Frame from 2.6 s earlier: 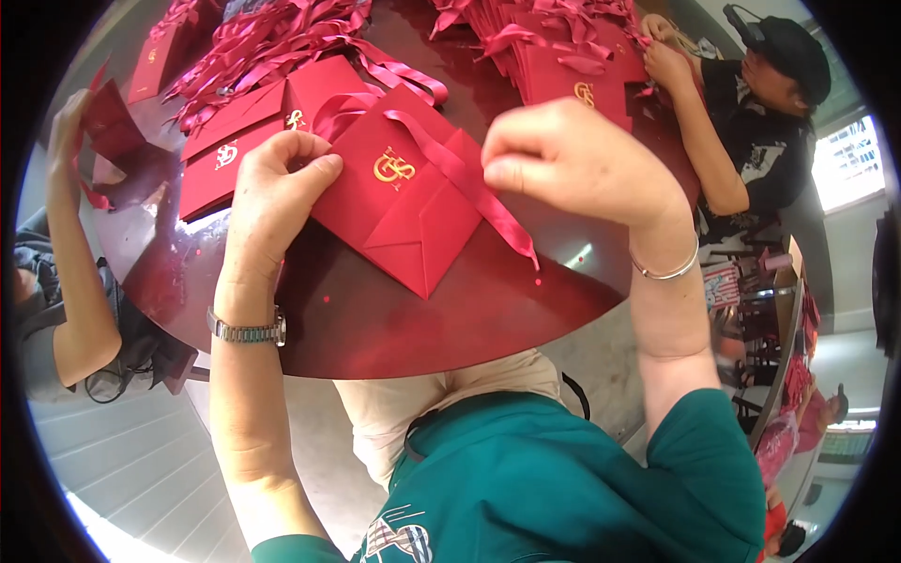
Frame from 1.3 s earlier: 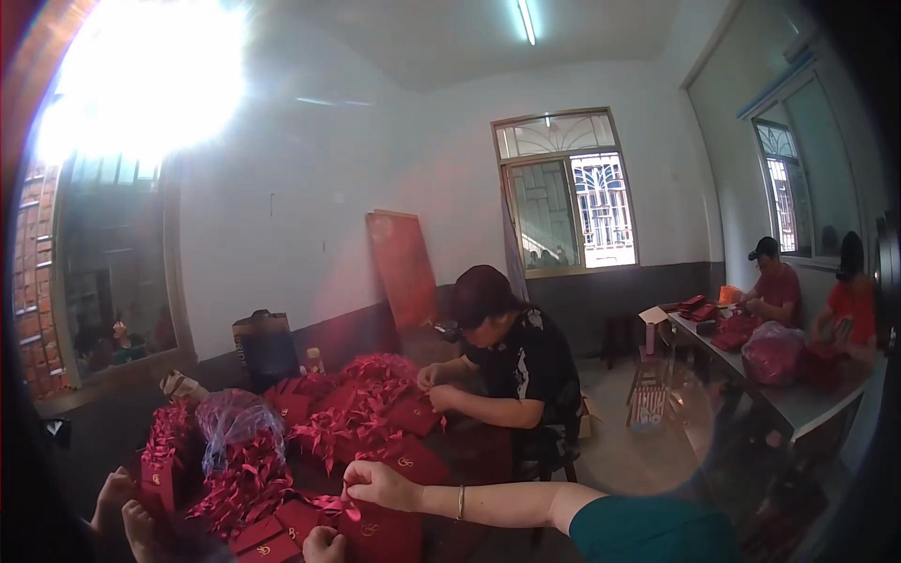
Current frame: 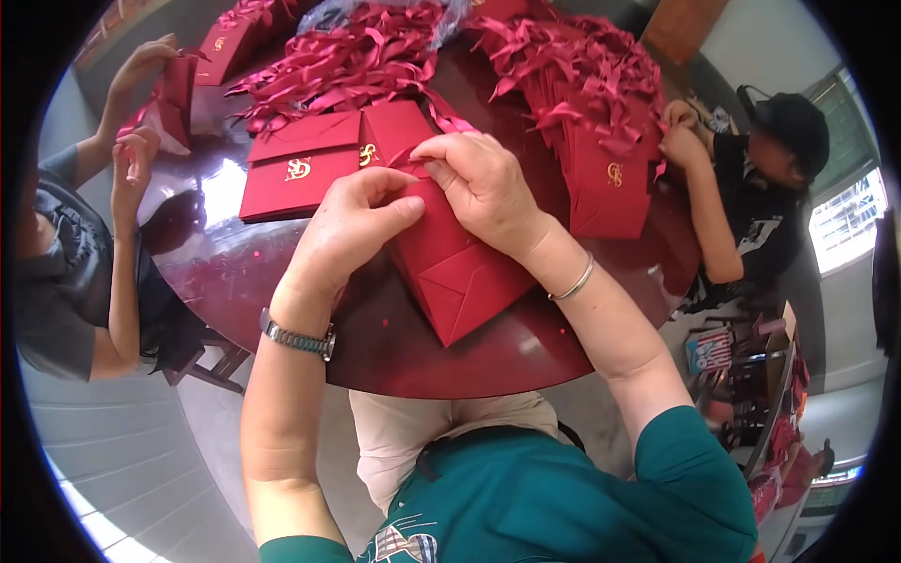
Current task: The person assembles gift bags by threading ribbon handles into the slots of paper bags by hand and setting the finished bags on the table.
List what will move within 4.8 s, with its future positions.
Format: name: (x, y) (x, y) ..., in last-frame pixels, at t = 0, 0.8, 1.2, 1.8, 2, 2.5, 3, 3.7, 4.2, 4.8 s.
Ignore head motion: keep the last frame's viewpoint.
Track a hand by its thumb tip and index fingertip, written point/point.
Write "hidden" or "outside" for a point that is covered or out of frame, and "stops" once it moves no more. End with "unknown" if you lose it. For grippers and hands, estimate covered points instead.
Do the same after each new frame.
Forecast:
red paper gift bag with gold logo: (450, 260) (457, 247) (455, 234) (458, 229) (456, 237) (456, 207) (456, 207) (469, 216) (467, 212) (463, 222)
pink satin ribbon handle: (408, 158) (493, 173) (490, 162) (480, 150) (474, 155) (466, 136) (465, 144) (483, 154) (483, 153) (461, 140)
left hand: (420, 203)/(413, 189) (414, 217)/(425, 196) (431, 213)/(433, 202) (419, 207)/(415, 192) (422, 209)/(418, 193) (419, 204)/(411, 188) (413, 209)/(411, 178) (428, 213)/(438, 204) (420, 209)/(427, 200) (417, 201)/(419, 185)
right hand: (427, 165)/(420, 156) (454, 216)/(460, 209) (455, 215)/(460, 209) (449, 204)/(456, 203) (451, 206)/(456, 206) (443, 199)/(453, 198) (442, 202)/(452, 200) (457, 213)/(458, 204) (451, 206)/(458, 204) (436, 194)/(444, 183)

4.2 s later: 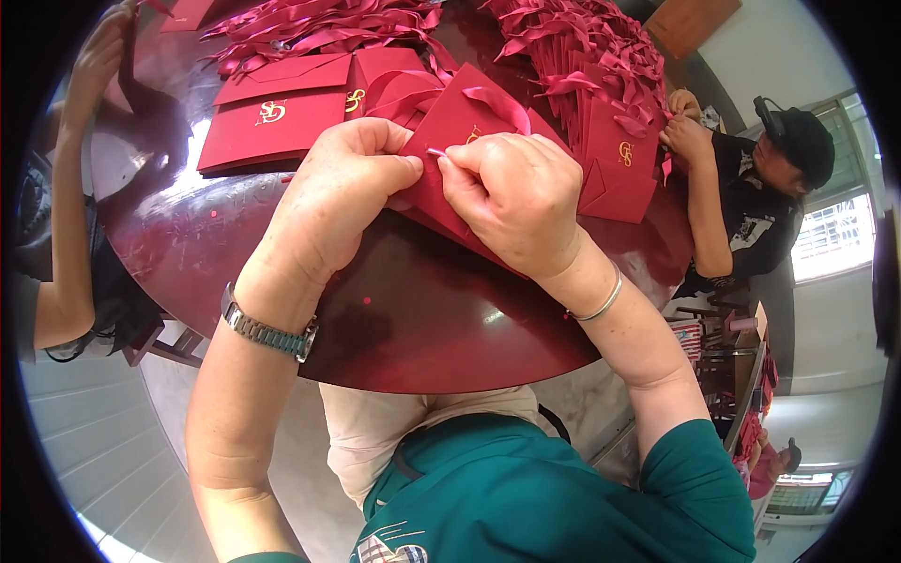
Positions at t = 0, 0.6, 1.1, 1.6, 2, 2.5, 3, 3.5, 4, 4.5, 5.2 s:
red paper gift bag with gold logo: (472, 172) (466, 183) (474, 189) (485, 229) (487, 252) (490, 268) (478, 294) (483, 298) (510, 304) (500, 355) (506, 363)
pink satin ribbon handle: (500, 106) (474, 88) (486, 167) (426, 171) (371, 183) (475, 178) (472, 189) (475, 222) (504, 201) (536, 334) (510, 297)
left hand: (415, 163)/(424, 154) (413, 154)/(416, 136) (412, 139)/(421, 127) (376, 139)/(380, 132) (299, 116)/(294, 111) (476, 198)/(464, 184) (468, 223)/(461, 217) (467, 238)/(458, 238) (505, 247)/(492, 236) (524, 370)/(542, 355) (477, 355)/(514, 323)
right hand: (453, 163)/(464, 161) (436, 148)/(447, 136) (463, 136)/(448, 122) (474, 180)/(470, 172) (475, 159)/(454, 151) (496, 165)/(482, 157) (483, 170)/(480, 171) (450, 173)/(461, 182) (494, 176)/(485, 174) (498, 325)/(519, 316) (467, 228)/(494, 234)

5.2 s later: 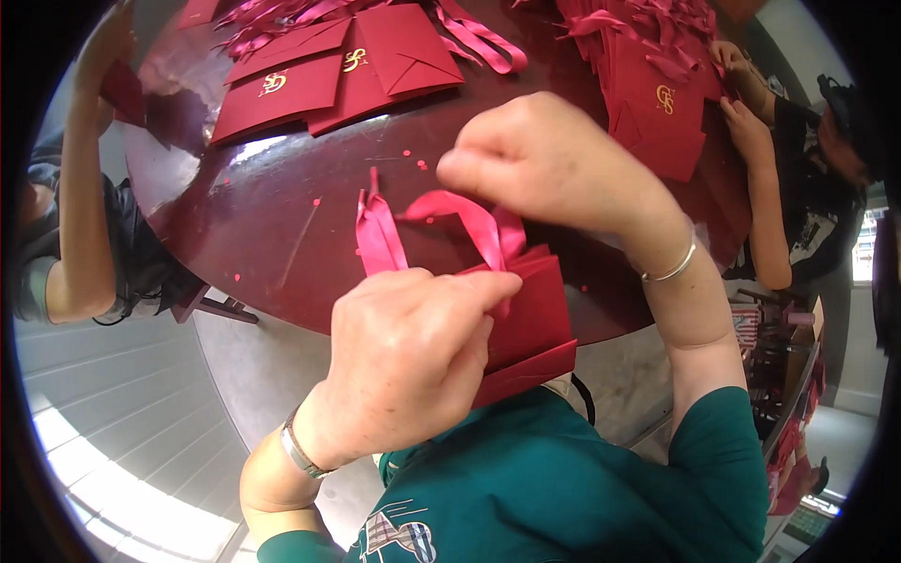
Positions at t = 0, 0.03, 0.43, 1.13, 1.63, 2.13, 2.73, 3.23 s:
red paper gift bag with gold logo: (500, 331) (495, 333) (489, 335) (708, 123) (639, 119) (619, 50) (635, 51) (648, 55)
pink satin ribbon handle: (490, 253) (486, 256) (447, 270) (731, 71) (659, 77) (629, 12) (644, 10) (665, 18)
left hand: (462, 318)/(501, 285) (460, 321)/(498, 291) (454, 331)/(489, 311) (600, 159)/(579, 113) (595, 149)/(587, 119) (580, 70)/(574, 49) (426, 90)/(415, 65) (273, 122)/(262, 122)
right hand: (462, 177)/(498, 184) (465, 166)/(503, 179) (551, 146)/(501, 128) (746, 144)/(737, 107) (651, 125)/(691, 99) (625, 52)/(663, 34) (657, 52)/(699, 41) (375, 115)/(367, 88)

